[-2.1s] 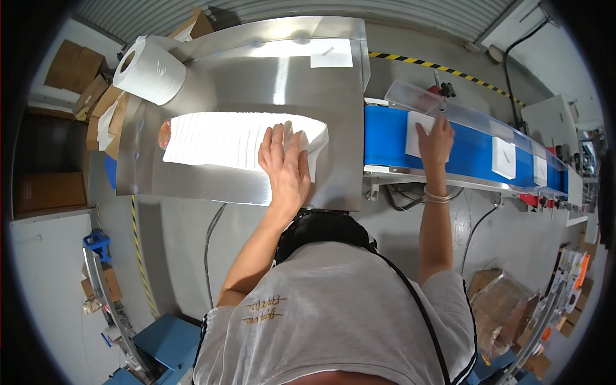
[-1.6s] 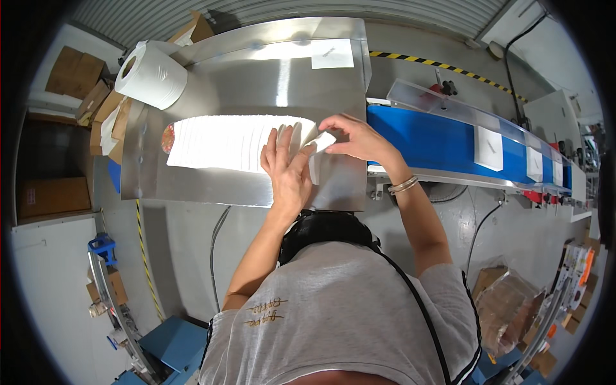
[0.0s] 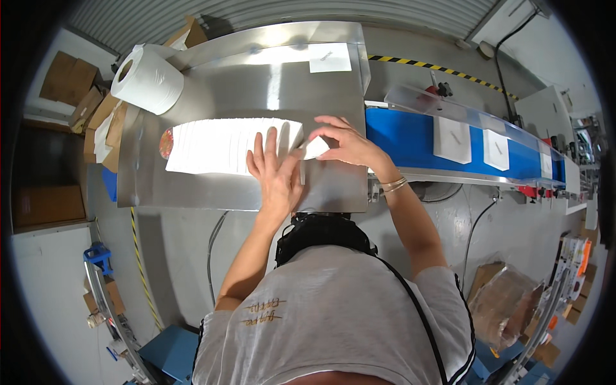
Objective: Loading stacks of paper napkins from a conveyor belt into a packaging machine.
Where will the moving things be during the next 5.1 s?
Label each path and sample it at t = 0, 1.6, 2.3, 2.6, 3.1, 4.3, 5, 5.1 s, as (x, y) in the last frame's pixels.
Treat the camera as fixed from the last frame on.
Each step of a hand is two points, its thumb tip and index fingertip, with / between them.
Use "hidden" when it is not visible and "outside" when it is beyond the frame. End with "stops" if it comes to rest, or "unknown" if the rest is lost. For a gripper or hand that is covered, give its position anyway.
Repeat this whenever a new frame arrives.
small white napkin stack: (316, 147) (523, 158) (523, 158) (523, 158) (523, 158) hidden hidden hidden
small white napkin stack: hidden (296, 146) (406, 132) stops
small white napkin stack: hidden hidden (217, 149) (291, 150) (365, 134) (479, 145) stops
small white napkin stack: hidden hidden hidden hidden hidden (383, 133) (486, 141) (486, 141)
small white napkin stack: hidden hidden hidden hidden hidden hidden (334, 137) (375, 130)
left hand: (291, 164)/(291, 145) (274, 160)/(274, 143) (266, 160)/(269, 145) (257, 154)/(252, 135) (255, 155)/(256, 140) (250, 155)/(251, 139) (241, 153)/(238, 137) (241, 153)/(240, 137)
right hand: (327, 153)/(322, 130) (303, 153)/(299, 127) (307, 151)/(302, 124) (323, 133)/(326, 129) (385, 122)/(385, 127) (411, 118)/(421, 121) (364, 126)/(371, 125) (395, 124)/(406, 123)

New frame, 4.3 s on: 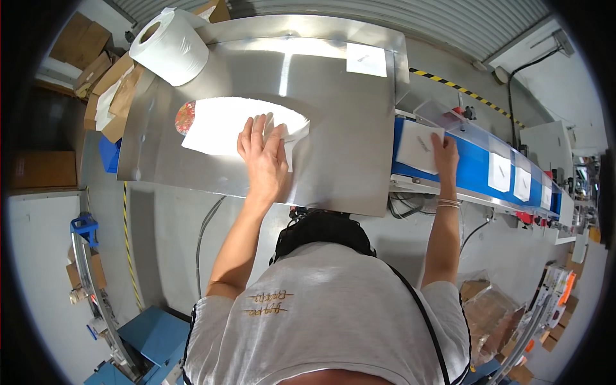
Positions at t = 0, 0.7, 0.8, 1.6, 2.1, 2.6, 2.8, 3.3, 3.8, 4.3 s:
small white napkin stack: (420, 146) (535, 183) (535, 183) (535, 183) (535, 183) (535, 183) (535, 183) hidden hidden hidden
small white napkin stack: hidden (375, 141) (407, 140) (521, 175) (521, 175) (521, 175) (521, 175) (521, 175) hidden hidden
small white napkin stack: hidden hidden hidden (379, 141) (492, 168) stops
small white napkin stack: hidden hidden hidden hidden (283, 127) (405, 140) (441, 150) stops
small white napkin stack: hidden hidden hidden hidden hidden hidden hidden (318, 137) (441, 146) (441, 146)
small white napkin stack: hidden hidden hidden hidden hidden hidden hidden hidden (239, 111) (330, 128)
left hand: (277, 143)/(282, 127) (268, 140)/(268, 123) (267, 140)/(270, 123) (260, 139)/(261, 123) (264, 142)/(268, 129) (252, 137)/(254, 123) (252, 139)/(257, 125) (247, 132)/(243, 114) (246, 136)/(251, 123) (237, 133)/(235, 117)
right hand: (433, 133)/(441, 137) (389, 133)/(394, 133) (417, 136)/(426, 137) (395, 129)/(398, 131) (297, 139)/(293, 112) (417, 135)/(431, 126) (398, 128)/(415, 113) (335, 127)/(333, 122) (342, 128)/(349, 105) (363, 130)/(358, 120)

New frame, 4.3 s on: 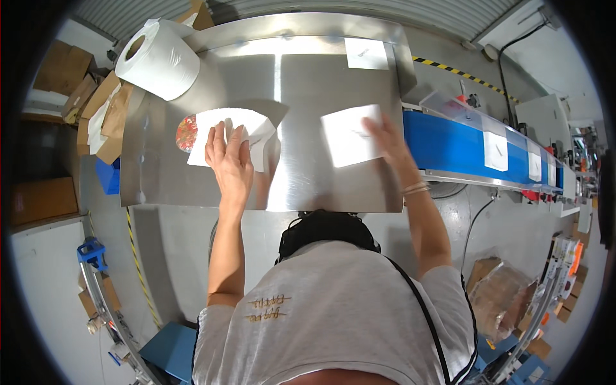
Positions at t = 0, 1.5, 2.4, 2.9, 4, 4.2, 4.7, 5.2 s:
row of white folded napkins: (229, 137) (229, 137) (229, 137) (216, 128) (388, 163) (390, 161) (388, 159) (380, 149)
small white napkin stack: (352, 135) (519, 161) (519, 161) hidden hidden hidden hidden hidden
small white napkin stack: hidden (259, 128) (556, 184) (556, 184) (556, 184) (556, 184) hidden hidden
small white napkin stack: hidden hidden (211, 136) (277, 136) (537, 178) stops
small white napkin stack: hidden hidden hidden hidden hidden (437, 184) (448, 146) (540, 176)
left hand: (244, 144)/(241, 128) (240, 144)/(244, 134) (232, 144)/(237, 132) (221, 144)/(195, 122) (345, 180)/(355, 166) (345, 180)/(356, 167) (335, 171)/(341, 153) (332, 171)/(339, 154)
right hand: (372, 127)/(365, 117) (306, 139)/(301, 113) (368, 116)/(375, 97) (285, 120)/(287, 118) (381, 177)/(385, 149) (370, 178)/(369, 153) (447, 134)/(450, 136) (355, 164)/(350, 138)

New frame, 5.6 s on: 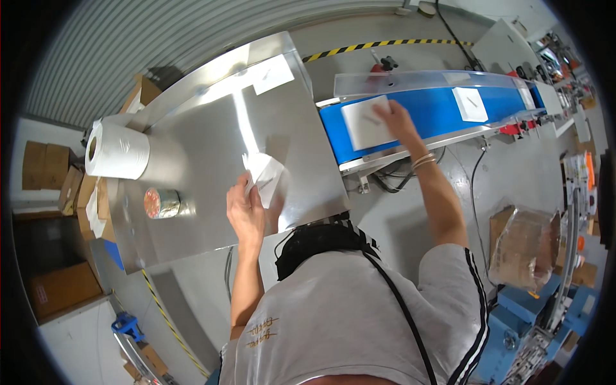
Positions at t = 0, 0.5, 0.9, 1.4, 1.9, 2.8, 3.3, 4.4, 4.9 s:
row of white folded napkins: (263, 174) (334, 163) (380, 138) (465, 105) (511, 128) (511, 128) hidden hidden hidden
small white napkin stack: (368, 122) (551, 133) (551, 133) (551, 133) (551, 133) hidden hidden hidden hidden
left hand: (253, 190)/(246, 174) (301, 175)/(305, 156) (317, 157)/(308, 132) (330, 167)/(328, 149) (334, 162)/(338, 157) (348, 236)/(355, 231) (375, 344)/(383, 344) (414, 369)/(416, 367) (415, 382)/(426, 379)
right hand: (374, 108)/(379, 107) (348, 175)/(341, 127) (369, 127)/(366, 127) (449, 118)/(458, 117) (378, 227)/(377, 226) outside outside outside outside

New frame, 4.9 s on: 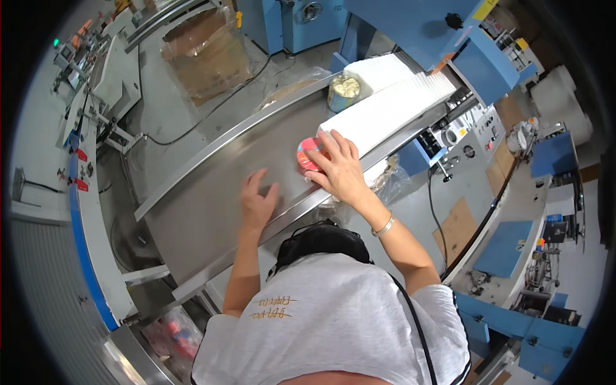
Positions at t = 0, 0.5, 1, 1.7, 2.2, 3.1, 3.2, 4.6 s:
red canister: (311, 154) (303, 157) (273, 149) (259, 137) stops
long row of white folded napkins: (380, 114) (379, 114) (378, 111) (381, 116) (377, 118) (374, 122) (374, 121) (354, 130)
left hand: (274, 185)/(263, 169) (314, 167)/(299, 137) (284, 154)/(265, 128) (335, 178)/(320, 156) (335, 172)/(307, 150) (334, 174)/(303, 153) (334, 174)/(303, 153) (321, 154)/(302, 148)
right hand: (313, 170)/(312, 154) (335, 174)/(332, 154) (333, 173)/(331, 155) (350, 170)/(352, 149) (426, 117)/(429, 110) (431, 111)/(431, 102) (430, 111)/(431, 102) (400, 115)/(401, 106)

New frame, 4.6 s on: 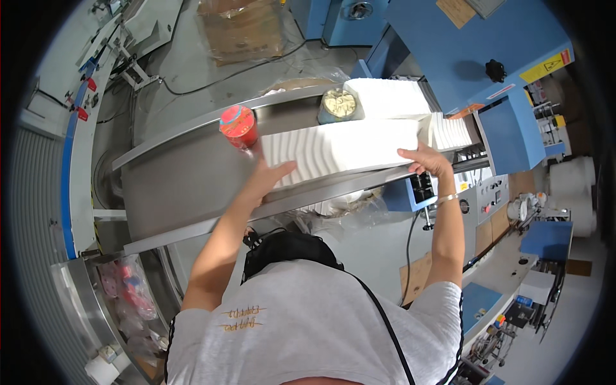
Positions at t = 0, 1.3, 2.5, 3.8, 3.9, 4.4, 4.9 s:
red canister: (239, 127) (233, 122) (385, 133) (403, 143) stops
long row of white folded napkins: (342, 149) (260, 166) (268, 160) (210, 187) (211, 187) (210, 190) (172, 180)
left hand: (292, 165)/(280, 150) (199, 192)/(183, 175) (195, 190)/(183, 176) (143, 199)/(150, 194) (148, 200)/(154, 195) (153, 199)/(161, 201) (143, 212)/(149, 203)
right hand: (396, 150)/(405, 139) (230, 132)/(241, 102) (380, 129)/(402, 127) (296, 130)/(287, 136) (290, 135)/(280, 140) (275, 159)/(285, 160) (212, 165)/(227, 144)

